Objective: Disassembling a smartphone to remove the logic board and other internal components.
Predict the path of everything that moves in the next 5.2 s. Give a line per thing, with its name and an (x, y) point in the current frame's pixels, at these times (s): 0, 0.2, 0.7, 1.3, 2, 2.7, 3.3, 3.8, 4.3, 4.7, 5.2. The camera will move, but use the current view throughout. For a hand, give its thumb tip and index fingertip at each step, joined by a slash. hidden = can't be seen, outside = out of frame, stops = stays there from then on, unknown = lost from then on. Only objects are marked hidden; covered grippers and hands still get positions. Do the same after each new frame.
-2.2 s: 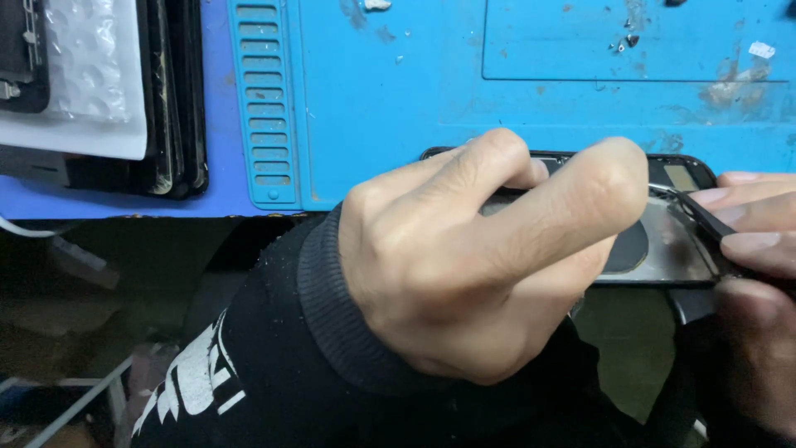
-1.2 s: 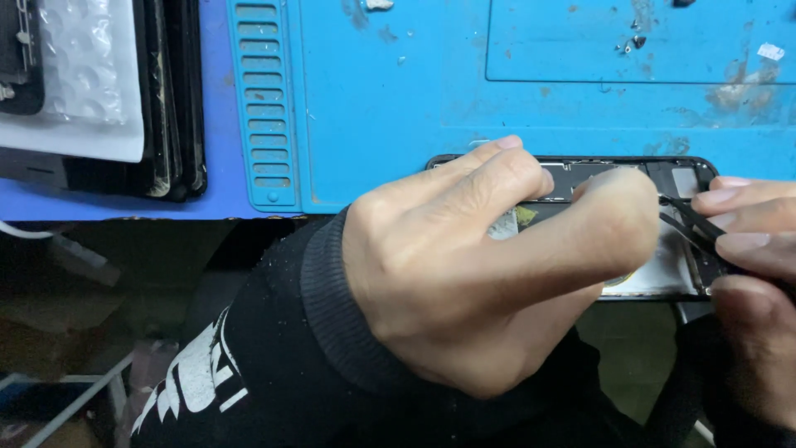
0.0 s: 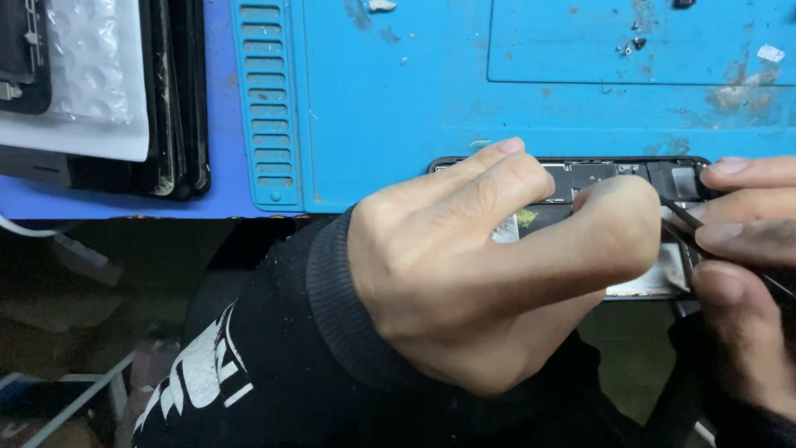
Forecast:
opened black smartphone chassis: (562, 197) (557, 214) (552, 215) (552, 220) stops
black curved tweezers: (696, 234) (690, 233) (684, 242) (704, 264) (713, 268) (720, 275) (719, 273) (726, 259) (717, 264) (719, 273) (727, 282)
left hand: (557, 250)/(599, 217) (553, 246)/(588, 237) (552, 249)/(592, 245) (558, 257)/(597, 244) (554, 250)/(600, 236) (555, 252)/(603, 241) (555, 247)/(603, 228) (549, 250)/(597, 235) (545, 242)/(593, 225) (541, 242)/(575, 228) (544, 248)/(579, 230)
right hand: (702, 267)/(710, 262) (705, 261)/(716, 253) (692, 270)/(705, 265) (685, 276)/(709, 267) (686, 275)/(708, 260) (682, 270)/(712, 256) (689, 276)/(707, 261) (721, 289)/(730, 275) (710, 290)/(722, 279) stops

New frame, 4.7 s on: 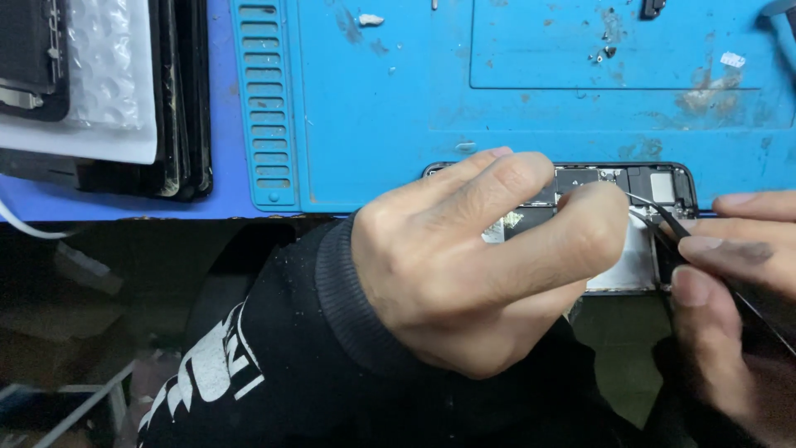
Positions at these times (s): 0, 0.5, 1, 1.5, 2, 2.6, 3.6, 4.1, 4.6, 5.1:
opened black smartphone chassis: (539, 218) (540, 218) (544, 215) (606, 228) (599, 229) (592, 228) (599, 209) (601, 221) (572, 244) (583, 257)
black curved tweezers: (703, 265) (711, 274) (721, 280) (716, 309) (701, 311) (655, 261) (732, 261) (759, 260) (749, 196) (756, 195)
left hand: (527, 234)/(558, 219) (530, 240)/(561, 221) (531, 263)/(555, 233) (543, 283)/(546, 256) (545, 285)/(566, 247) (547, 217)/(584, 192) (555, 228)/(592, 209) (553, 236)/(595, 220) (555, 256)/(594, 238) (491, 314)/(547, 300)
right hand: (693, 284)/(703, 272) (694, 284)/(705, 275) (693, 278)/(711, 268) (682, 273)/(700, 246) (661, 303)/(667, 264) (641, 296)/(651, 263) unknown

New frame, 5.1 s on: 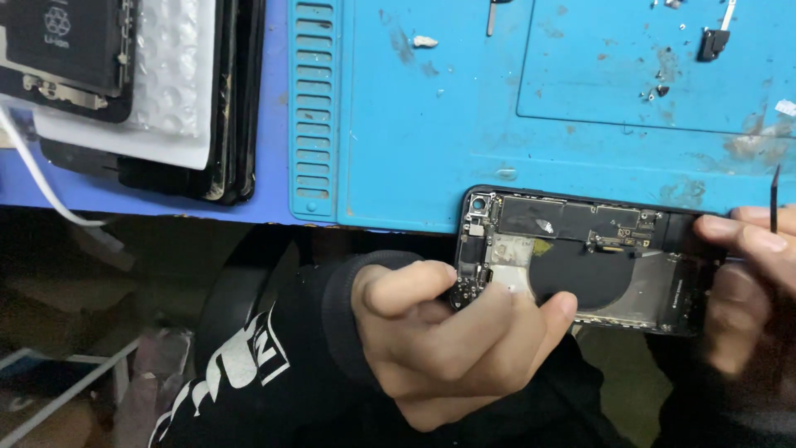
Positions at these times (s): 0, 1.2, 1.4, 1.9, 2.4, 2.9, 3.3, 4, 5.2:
opened black smartphone chassis: (587, 259) (528, 209) (512, 247) (531, 236) (540, 218) (537, 224) stops
black curved tweezers: (774, 212) (660, 341) (681, 341) (623, 344) (612, 328) (603, 330) (603, 328) (596, 326) (596, 318)
left hand: (488, 305)/(545, 296) (415, 237)/(453, 231) (416, 240)/(440, 211) (425, 236)/(455, 186) (538, 129)/(565, 83) (526, 101)/(547, 86) (542, 108)/(561, 69) (543, 91)/(551, 70) (508, 91)/(535, 74)
right hand: (721, 260)/(729, 227) (632, 376)/(606, 317) (644, 335)/(658, 317) (588, 327)/(579, 334) (559, 318)/(588, 311) (555, 318)/(592, 303) (555, 317)/(587, 305) (551, 318)/(575, 320) (557, 311)/(571, 315)

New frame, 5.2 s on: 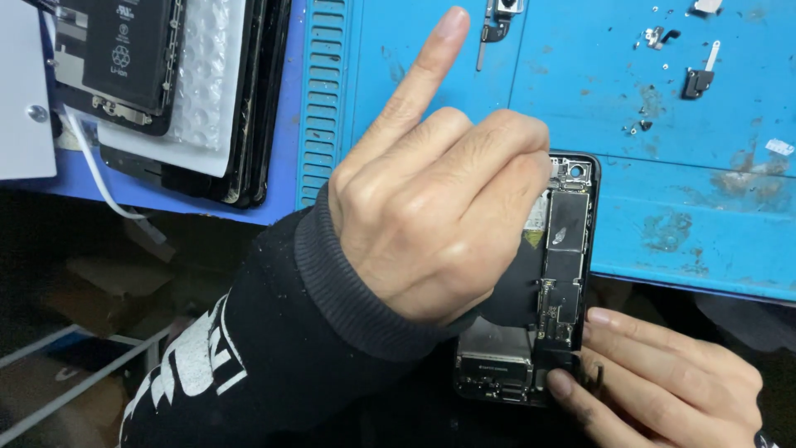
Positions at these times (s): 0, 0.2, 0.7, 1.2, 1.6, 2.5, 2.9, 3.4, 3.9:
opened black smartphone chassis: (527, 280) (529, 281) (528, 284) (526, 281) (533, 276) (548, 279) stops
black curved tweezers: (592, 375) (593, 376) (591, 378) (587, 378) (577, 387) (584, 389) stops
left hand: (496, 178)/(521, 164) (510, 174)/(523, 167) (497, 180)/(515, 170) (491, 172)/(512, 167) (506, 172)/(526, 146) (488, 185)/(515, 163) (487, 179)/(514, 158) (486, 186)/(516, 156) (485, 182)/(516, 152)
right hand: (557, 362)/(567, 369) (555, 362)/(566, 368) (550, 364)/(565, 369) (547, 367)/(574, 365) (554, 358)/(576, 343) (558, 361)/(573, 343) (556, 362)/(573, 342) (558, 363)/(577, 347) (560, 362)/(579, 347)

